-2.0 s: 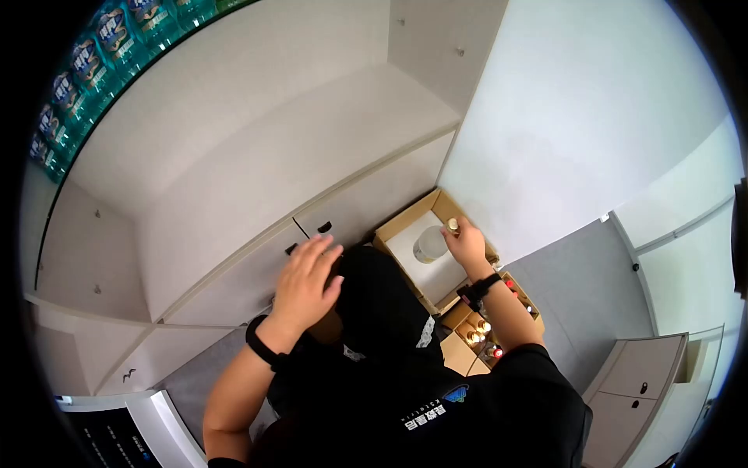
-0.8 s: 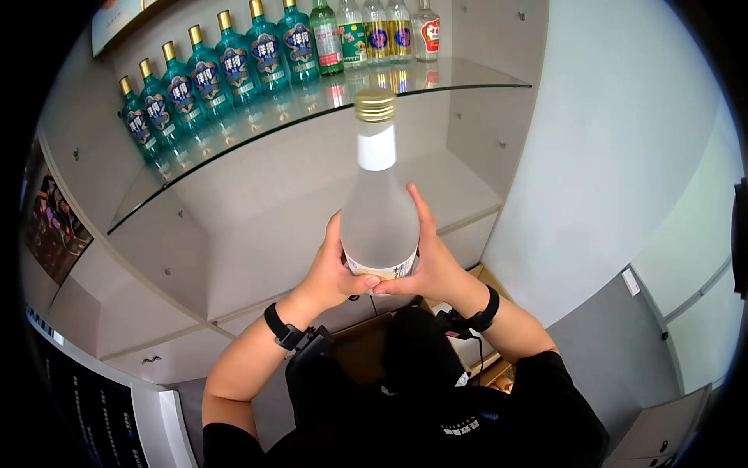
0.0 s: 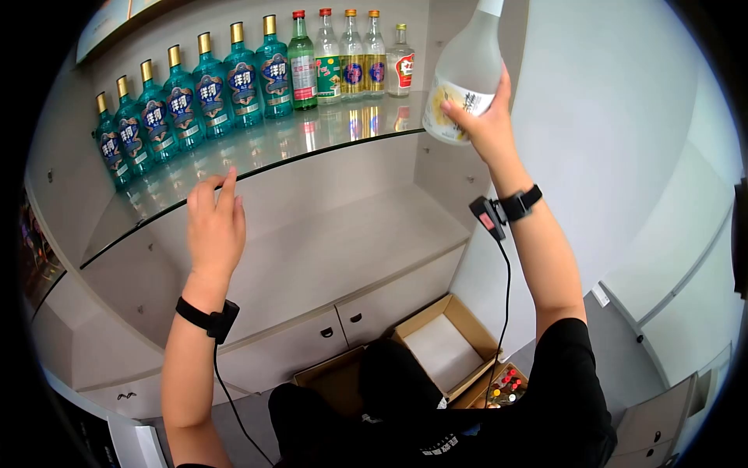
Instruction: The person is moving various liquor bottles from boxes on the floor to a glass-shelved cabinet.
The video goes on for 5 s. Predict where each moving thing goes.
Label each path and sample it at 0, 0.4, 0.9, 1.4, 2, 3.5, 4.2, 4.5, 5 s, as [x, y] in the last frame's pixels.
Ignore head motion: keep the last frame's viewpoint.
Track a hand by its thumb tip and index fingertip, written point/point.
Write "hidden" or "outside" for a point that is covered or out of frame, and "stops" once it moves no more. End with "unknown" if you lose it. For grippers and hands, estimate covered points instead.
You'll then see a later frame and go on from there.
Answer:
frosted bottle with gold cap: [467, 73] [466, 63] [457, 68] [453, 69] [445, 67] [427, 63] stops
right hand: [442, 101]/[495, 59] [443, 81]/[490, 52] [439, 88]/[480, 61] [437, 87]/[476, 61] [438, 86]/[457, 41] [427, 69]/[435, 49] [403, 56]/[388, 40] [400, 54]/[389, 38] [428, 44]/[429, 32]

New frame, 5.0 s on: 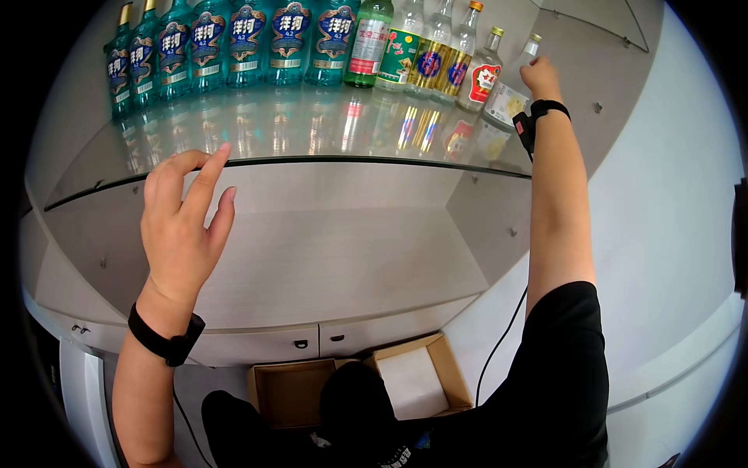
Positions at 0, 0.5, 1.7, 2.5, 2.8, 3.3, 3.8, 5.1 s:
frosted bottle with gold cap: [514, 85] [509, 85] [487, 114] stops
left hand: [219, 188]/[227, 143] [217, 187]/[227, 141] [216, 179]/[235, 142] [366, 326]/[386, 311] [416, 403]/[425, 400] [421, 460]/[422, 458] [406, 453]/[408, 452] [403, 456]/[419, 432]
right hand: [522, 65]/[526, 53] [513, 82]/[516, 67] [552, 131]/[543, 117] [482, 419]/[482, 410] [460, 461]/[463, 455] outside [426, 465]/[437, 458] [428, 459]/[444, 441]

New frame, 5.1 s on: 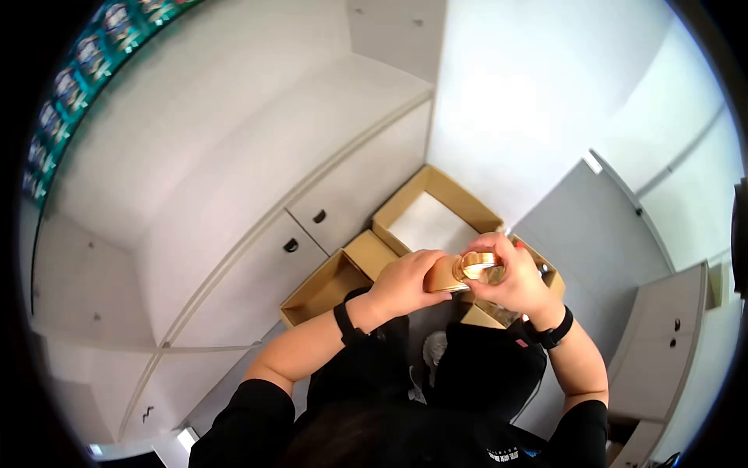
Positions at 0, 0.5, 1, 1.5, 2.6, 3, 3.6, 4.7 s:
round gold and white bottle: [456, 271] [249, 244] [169, 274] [159, 277] [140, 267] [134, 253] [128, 238] [125, 233]
left hand: [447, 293]/[445, 254] [254, 271]/[224, 235] [171, 291]/[151, 271] [157, 294]/[138, 270] [136, 277]/[132, 257] [130, 261]/[126, 243] [127, 246]/[121, 226] [129, 248]/[118, 221]
right hand: [472, 278]/[473, 243] [359, 260]/[347, 231] [254, 260]/[237, 241] [241, 252]/[228, 240] stops

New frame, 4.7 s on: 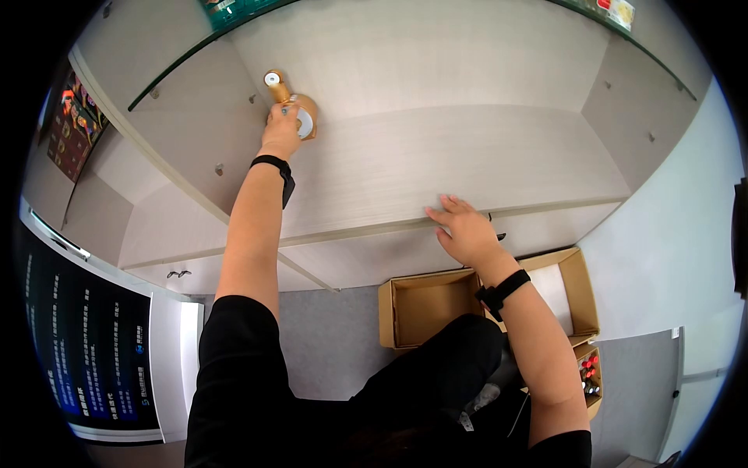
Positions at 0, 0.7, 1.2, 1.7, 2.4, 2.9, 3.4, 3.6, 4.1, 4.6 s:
round gold and white bottle: hidden [544, 380] [544, 380] [548, 380] [581, 375] [586, 327] [535, 276] [471, 217] [366, 167] [356, 162]
left hand: [293, 131]/[298, 99] [488, 226]/[513, 192] [574, 368]/[587, 361] [554, 359]/[563, 354] [562, 368]/[578, 356] [583, 340]/[612, 303] [535, 297]/[535, 242] [479, 238]/[464, 178] [369, 169]/[349, 139] [362, 166]/[346, 136]
right hand: [440, 226]/[428, 207] [553, 282]/[550, 261] [586, 380]/[589, 373] [561, 383]/[565, 379] [600, 380]/[603, 373] [614, 332]/[617, 318] [566, 286]/[575, 231] [517, 246]/[521, 200] [460, 222]/[466, 194] [458, 194]/[464, 202]

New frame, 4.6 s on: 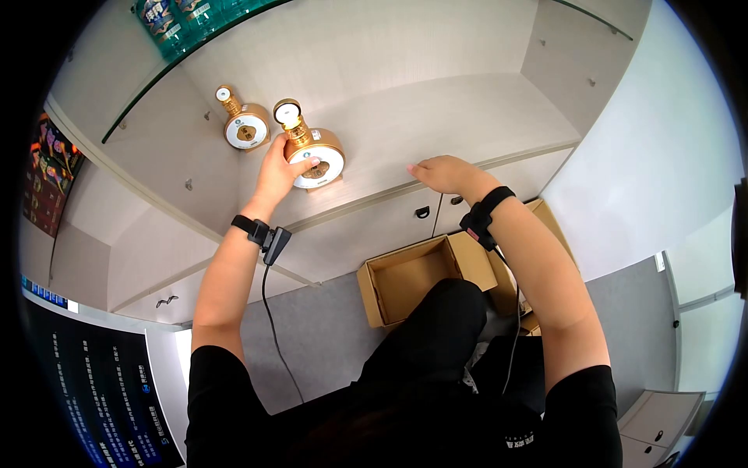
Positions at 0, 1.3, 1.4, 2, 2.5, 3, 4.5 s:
round gold and white bottle: [311, 154] [288, 114] [289, 112] [289, 107] stops
left hand: [317, 156]/[298, 132] [289, 112]/[271, 100] [287, 110]/[271, 97] [289, 104]/[273, 95] [288, 105]/[272, 95] [372, 110]/[334, 76] [558, 301]/[562, 299]
right hand: [408, 163]/[417, 171] [410, 174]/[424, 184] [410, 174]/[425, 185] [410, 176]/[425, 187] [411, 181]/[423, 187] [471, 208]/[471, 185] [555, 362]/[559, 359]

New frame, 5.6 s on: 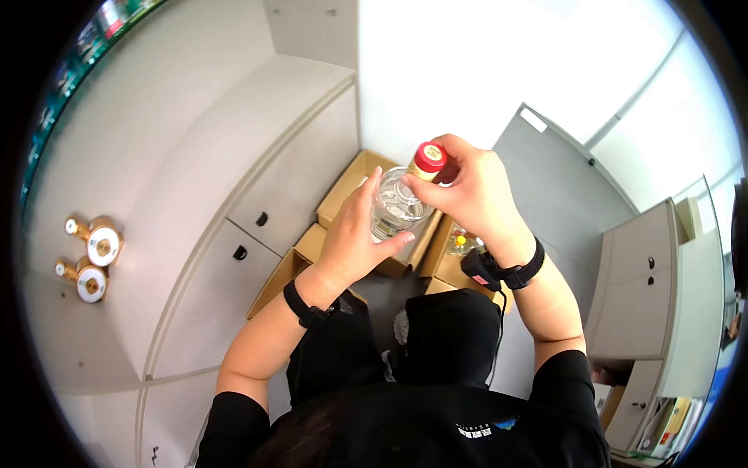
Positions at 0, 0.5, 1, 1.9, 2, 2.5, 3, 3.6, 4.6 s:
clear bottle with red cap and yellow neck: [403, 197] [236, 222] [110, 221] [113, 234] [113, 229] [104, 218] [116, 208] [138, 195] [138, 195]
left hand: [409, 235]/[375, 167] [275, 240]/[227, 191] [138, 210]/[112, 204] [135, 228]/[110, 219] [133, 229]/[108, 218] [122, 222]/[110, 211] [122, 219]/[113, 206] [140, 207]/[124, 187] [322, 262]/[325, 242]
right hand: [410, 177]/[430, 156] [282, 199]/[292, 164] [309, 200]/[308, 191] [298, 231]/[296, 227] [297, 232]/[294, 228] [338, 207]/[335, 204] [458, 190]/[457, 188] [483, 257]/[487, 247] [461, 272]/[474, 250]

